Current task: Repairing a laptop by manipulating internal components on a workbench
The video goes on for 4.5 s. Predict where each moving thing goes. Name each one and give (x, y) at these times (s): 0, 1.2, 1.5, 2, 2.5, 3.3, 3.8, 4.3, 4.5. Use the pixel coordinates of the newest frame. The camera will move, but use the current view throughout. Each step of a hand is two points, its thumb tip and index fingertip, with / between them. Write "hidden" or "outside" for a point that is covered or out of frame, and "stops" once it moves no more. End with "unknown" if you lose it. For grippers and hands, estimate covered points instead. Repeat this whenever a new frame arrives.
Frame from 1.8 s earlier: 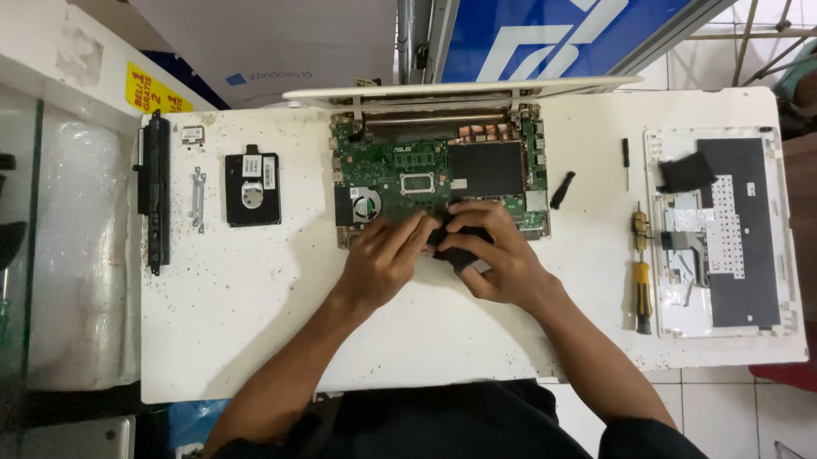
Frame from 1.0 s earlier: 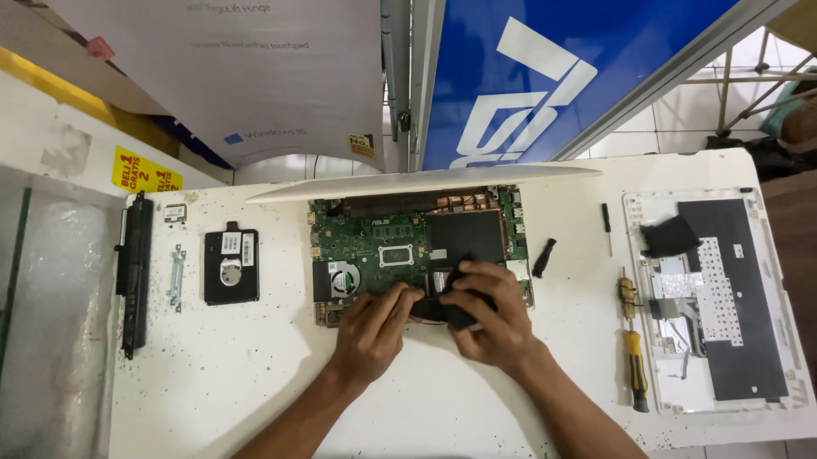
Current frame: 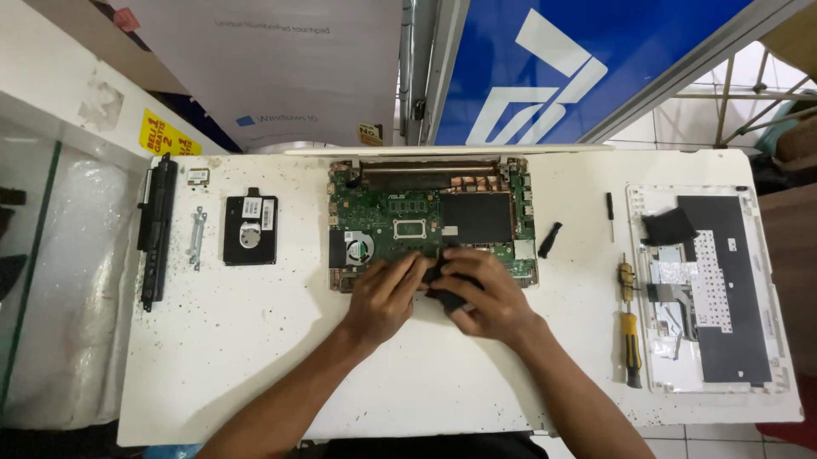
black laptop speaker assembly with wires: (430, 274) (417, 276) (419, 277) (418, 284) (418, 287) (416, 284) (420, 280) (414, 279) (408, 280)
black foam cleaning pad: (453, 283) (473, 269) (475, 275) (454, 291) (452, 293) (450, 286) (466, 289) (457, 290) (437, 293)
left hand: (420, 271)/(430, 260) (411, 272)/(409, 257) (412, 273)/(410, 260) (414, 278)/(421, 266) (407, 278)/(421, 268) (405, 276)/(416, 266) stops
right hand: (445, 298)/(438, 287) (460, 272)/(451, 265) (458, 287)/(453, 275) (441, 305)/(436, 289) (439, 312)/(433, 288) (436, 295)/(428, 283) (451, 293)/(442, 284) (437, 298)/(431, 285) (420, 305)/(415, 290)

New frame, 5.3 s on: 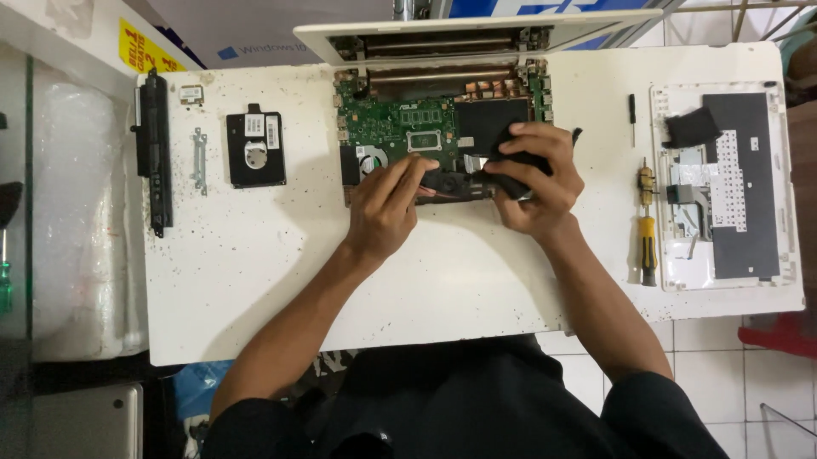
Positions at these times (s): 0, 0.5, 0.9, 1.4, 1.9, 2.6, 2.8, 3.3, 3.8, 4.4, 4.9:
black laptop speaker assembly with wires: (440, 182) (451, 189) (444, 185) (418, 206) (428, 161) (430, 160) (427, 193) (452, 171) (441, 169) stops
black foam cleaning pad: (520, 170) (502, 191) (484, 177) (486, 156) (472, 178) (494, 179) (476, 191) (511, 154) (489, 163) (497, 159) (502, 148)
left hand: (433, 176)/(435, 159) (436, 180)/(444, 168) (440, 181)/(446, 164) (463, 209)/(443, 145) (442, 178)/(445, 162) (432, 173)/(431, 163) (451, 186)/(457, 181) (456, 171)/(452, 182) (455, 170)/(455, 181) (460, 169)/(446, 191) (453, 175)/(448, 182)
right hand: (494, 175)/(488, 166) (482, 202)/(473, 193) (462, 179)/(466, 182) (479, 152)/(473, 160) (453, 175)/(455, 178) (484, 165)/(486, 163) (476, 195)/(456, 191) (493, 171)/(484, 153) (472, 180)/(465, 166) (474, 177)/(471, 164) (483, 163)/(478, 149)

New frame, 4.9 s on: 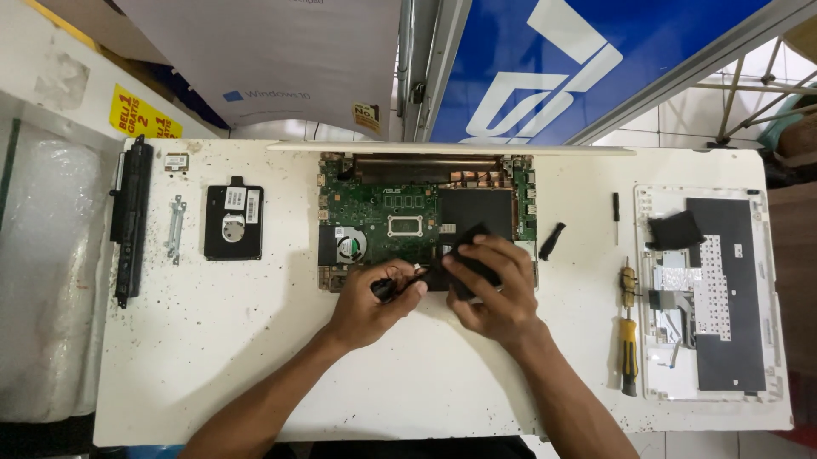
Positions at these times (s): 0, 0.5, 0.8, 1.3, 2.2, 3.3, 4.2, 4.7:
black laptop speaker assembly with wires: (407, 282) (399, 285) (400, 286) (398, 284) (395, 291) (404, 296) (397, 300) (381, 287)
black foam cleaning pad: (470, 265) (450, 279) (453, 281) (468, 269) (454, 273) (466, 264) (457, 273) (441, 289)
left hand: (420, 283)/(415, 288) (419, 281)/(415, 293) (419, 285)/(413, 290) (409, 288)/(407, 298) (408, 295)/(408, 299) (409, 301)/(403, 301) (408, 296)/(408, 288) (401, 284)/(398, 276)
right hand: (450, 277)/(445, 265) (430, 293)/(424, 284) (434, 286)/(423, 274) (459, 276)/(440, 266) (446, 289)/(433, 278) (449, 275)/(440, 265) (438, 285)/(430, 273) (430, 298)/(417, 292)

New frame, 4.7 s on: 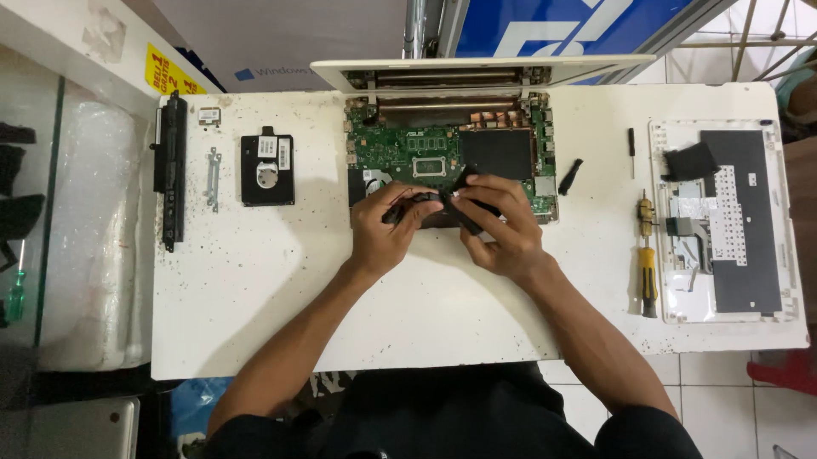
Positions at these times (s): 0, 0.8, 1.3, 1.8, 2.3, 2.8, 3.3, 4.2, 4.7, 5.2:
black laptop speaker assembly with wires: (417, 201) (435, 221) (436, 235) (434, 231) (444, 231) (445, 220) (450, 220) (439, 202) (441, 207) (434, 203)
black foam cleaning pad: (474, 201) (481, 207) (482, 196) (471, 209) (484, 191) (484, 200) (477, 204) (467, 210) (483, 203) (467, 217)
left hand: (436, 198)/(433, 190) (442, 211)/(439, 204) (448, 222)/(443, 209) (443, 212)/(441, 205) (449, 220)/(444, 202) (438, 203)/(438, 195) (449, 215)/(453, 196) (444, 209)/(450, 186) (442, 213)/(443, 184) (440, 211)/(442, 183)
right hand: (463, 212)/(451, 205) (469, 220)/(465, 213) (465, 209)/(465, 203) (465, 228)/(450, 218) (481, 200)/(464, 193) (466, 211)/(458, 203) (455, 213)/(453, 207) (457, 224)/(448, 219) (465, 218)/(460, 210) (453, 239)/(446, 227)

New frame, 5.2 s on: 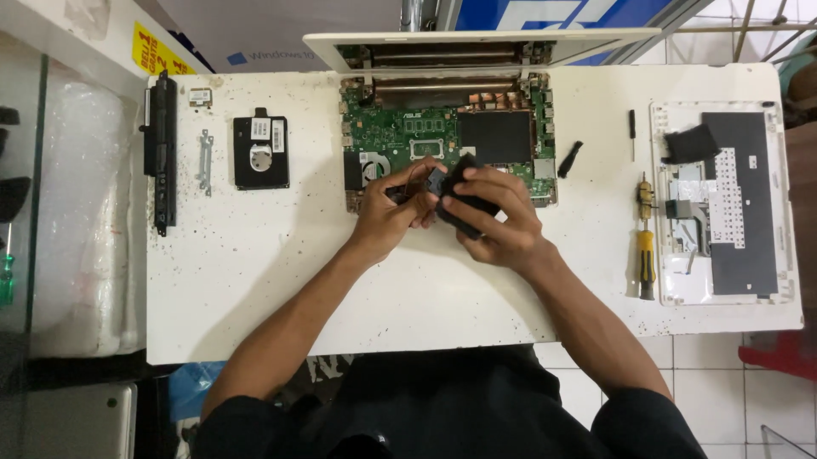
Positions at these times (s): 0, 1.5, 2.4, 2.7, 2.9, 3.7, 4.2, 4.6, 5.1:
black laptop speaker assembly with wires: (434, 184) (449, 211) (434, 178) (429, 173) (435, 176) (434, 195) (424, 186) stops
black foam cleaning pad: (467, 198) (484, 182) (470, 190) (467, 190) (492, 170) (473, 189) (457, 197) (459, 194) (469, 188)
left hand: (440, 192)/(442, 163) (448, 200)/(452, 192) (434, 188)/(441, 161) (427, 183)/(435, 158) (429, 175)/(431, 152) (426, 172)/(427, 176) (419, 170)/(418, 178) (414, 165)/(411, 173) (414, 163)/(411, 172)
right hand: (453, 220)/(446, 208) (463, 197)/(457, 189) (451, 206)/(443, 198) (448, 206)/(440, 196) (473, 180)/(467, 170) (449, 206)/(447, 197) (436, 213)/(431, 206) (437, 214)/(435, 206) (446, 210)/(440, 200)

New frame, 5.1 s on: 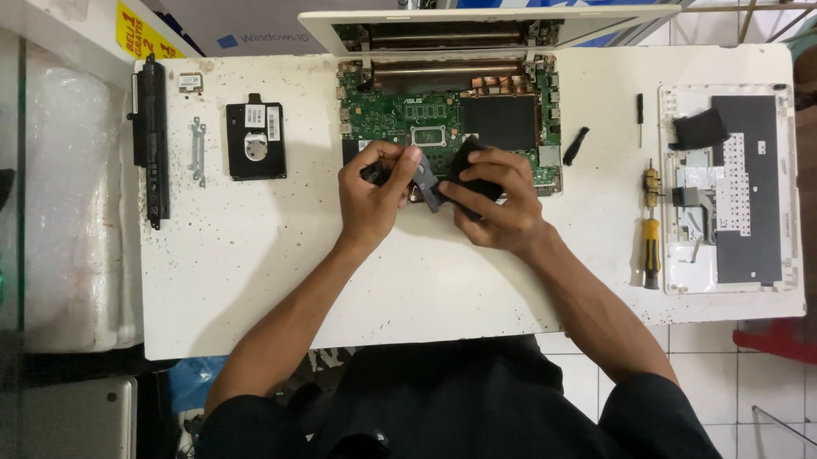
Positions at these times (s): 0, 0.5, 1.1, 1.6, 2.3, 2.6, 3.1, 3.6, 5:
black laptop speaker assembly with wires: (425, 179) (418, 171) (435, 167) (438, 183) (437, 172) (433, 179) (429, 153) (430, 195) (427, 171)
black foam cleaning pad: (475, 177) (466, 182) (484, 177) (496, 164) (475, 191) (475, 191) (481, 189) (482, 175) (474, 189)
left hand: (417, 152)/(413, 161) (397, 141)/(397, 161) (425, 157)/(426, 143) (439, 173)/(454, 159) (438, 177)/(439, 174) (437, 180)/(427, 183) (433, 163)/(425, 165) (453, 190)/(448, 183) (441, 175)/(426, 155)
right hand: (451, 201)/(444, 191) (444, 206)/(440, 193) (457, 193)/(454, 192) (469, 168)/(471, 166) (450, 199)/(451, 198) (447, 205)/(452, 201) (455, 202)/(457, 196) (474, 191)/(450, 183) (458, 187)/(450, 184)

